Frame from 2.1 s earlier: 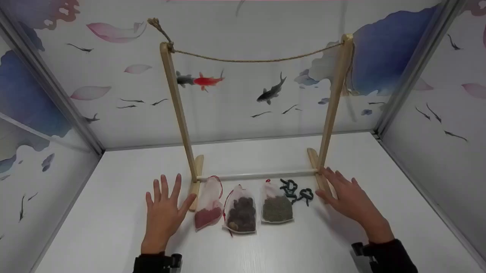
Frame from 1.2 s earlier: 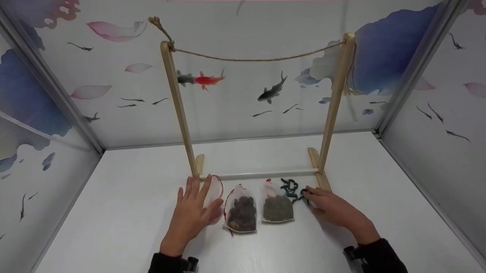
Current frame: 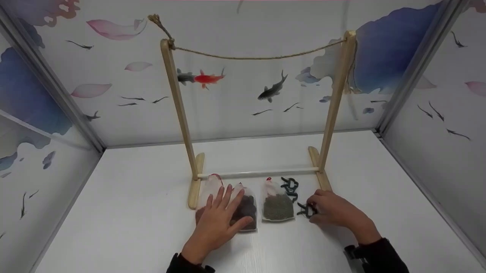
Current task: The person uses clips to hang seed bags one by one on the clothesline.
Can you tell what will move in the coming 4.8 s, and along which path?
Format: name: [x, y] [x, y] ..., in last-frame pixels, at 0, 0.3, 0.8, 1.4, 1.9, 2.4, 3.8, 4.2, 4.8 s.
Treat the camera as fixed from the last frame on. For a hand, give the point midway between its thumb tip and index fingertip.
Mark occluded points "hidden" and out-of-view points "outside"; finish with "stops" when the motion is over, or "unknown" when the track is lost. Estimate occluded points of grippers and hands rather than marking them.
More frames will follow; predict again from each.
dark green plastic clip: [307, 210] [307, 207] [287, 210] [275, 223] [274, 224] [274, 224] [273, 222] [269, 218] [248, 200]
right hand: [311, 212] [310, 209] [291, 211] [280, 224] [280, 224] [280, 225] [278, 223] [279, 218] [288, 191]

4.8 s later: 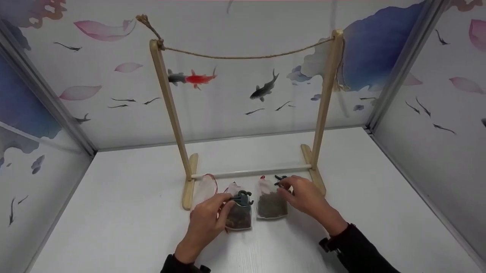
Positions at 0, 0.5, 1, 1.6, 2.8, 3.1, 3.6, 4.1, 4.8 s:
mesh bag of green seeds: [270, 202] [270, 202] [271, 202] [272, 203] [284, 164] [292, 136] [300, 102] [301, 84] [301, 83]
dark green plastic clip: [242, 199] [240, 198] [240, 199] [240, 200] [248, 161] [252, 138] [263, 94] [272, 67] [275, 49]
left hand: [238, 202] [235, 201] [234, 201] [236, 201] [243, 163] [246, 139] [256, 95] [264, 68] [269, 47]
right hand: [282, 189] [278, 191] [278, 190] [278, 190] [289, 151] [298, 121] [305, 81] [306, 60] [305, 55]

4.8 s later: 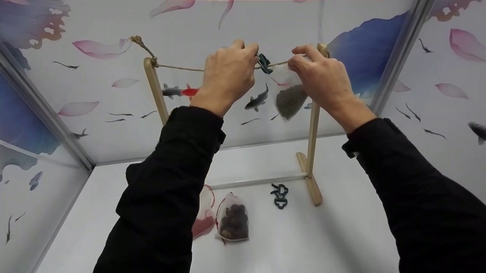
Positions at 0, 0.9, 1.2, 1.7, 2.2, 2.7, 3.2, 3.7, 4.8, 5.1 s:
mesh bag of green seeds: [289, 95] [288, 96] [285, 101] [281, 107] [279, 109] [275, 109] stops
dark green plastic clip: [264, 64] [272, 69] [273, 70] [275, 70] [276, 77] stops
left hand: [258, 62] [269, 66] [275, 67] [278, 68] [276, 79] [268, 103] [252, 139] [257, 176] [275, 209] [274, 211]
right hand: [293, 68] [291, 70] [288, 73] [289, 80] [288, 86] [292, 95] [292, 146] [283, 191] [286, 204] [289, 208]

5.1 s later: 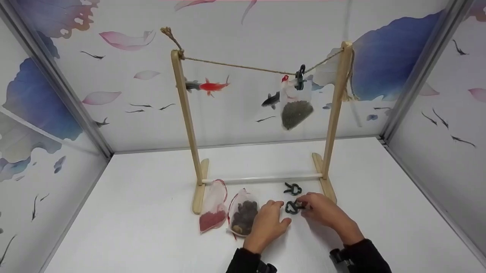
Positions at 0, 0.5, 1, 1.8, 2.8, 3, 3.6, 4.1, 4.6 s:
dark green plastic clip: [294, 207] [290, 205] [286, 199] [282, 197] [283, 194] [284, 194] [290, 187] stops
left hand: [289, 211] [288, 208] [288, 203] [286, 196] [290, 196] [290, 196] [276, 187] [247, 189] [244, 197]
right hand: [303, 209] [302, 209] [297, 204] [292, 194] [294, 193] [294, 192] [300, 186] stops

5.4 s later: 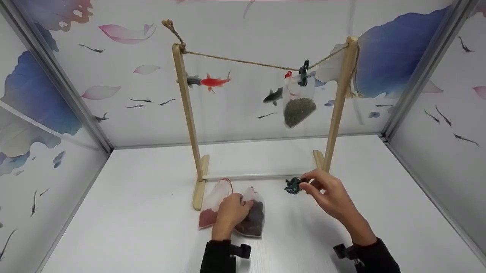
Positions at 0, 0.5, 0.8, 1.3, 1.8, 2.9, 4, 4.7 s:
mesh bag of large dark brown seeds: [252, 215] [255, 216] [255, 216] [255, 215] [257, 216] [261, 200] [256, 131] [256, 106]
dark green plastic clip: [294, 185] [294, 185] [294, 185] [293, 185] [293, 185] [293, 187] [281, 96] [275, 66]
left hand: [253, 203] [255, 203] [255, 202] [256, 202] [252, 205] [259, 187] [255, 116] [253, 89]
right hand: [303, 184] [303, 184] [303, 184] [303, 185] [302, 185] [303, 186] [293, 96] [282, 60]

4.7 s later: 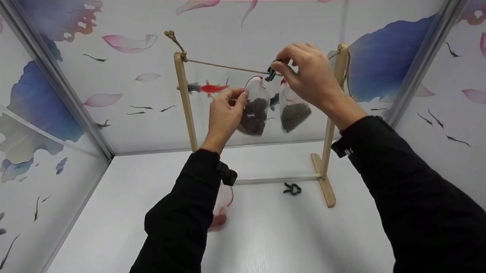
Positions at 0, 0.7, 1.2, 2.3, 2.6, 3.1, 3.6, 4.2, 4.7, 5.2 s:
mesh bag of large dark brown seeds: [254, 110] [262, 110] [259, 111] [265, 118] [263, 116] [259, 116] stops
dark green plastic clip: [272, 73] [268, 79] [265, 74] [262, 84] stops
left hand: [251, 95] [259, 94] [258, 95] [261, 114] [257, 119] [255, 134] [268, 170] [274, 193] [272, 198] [274, 205]
right hand: [278, 67] [272, 71] [269, 72] [271, 98] [273, 115] [286, 135] [293, 166] [291, 190] [294, 197] [293, 205]

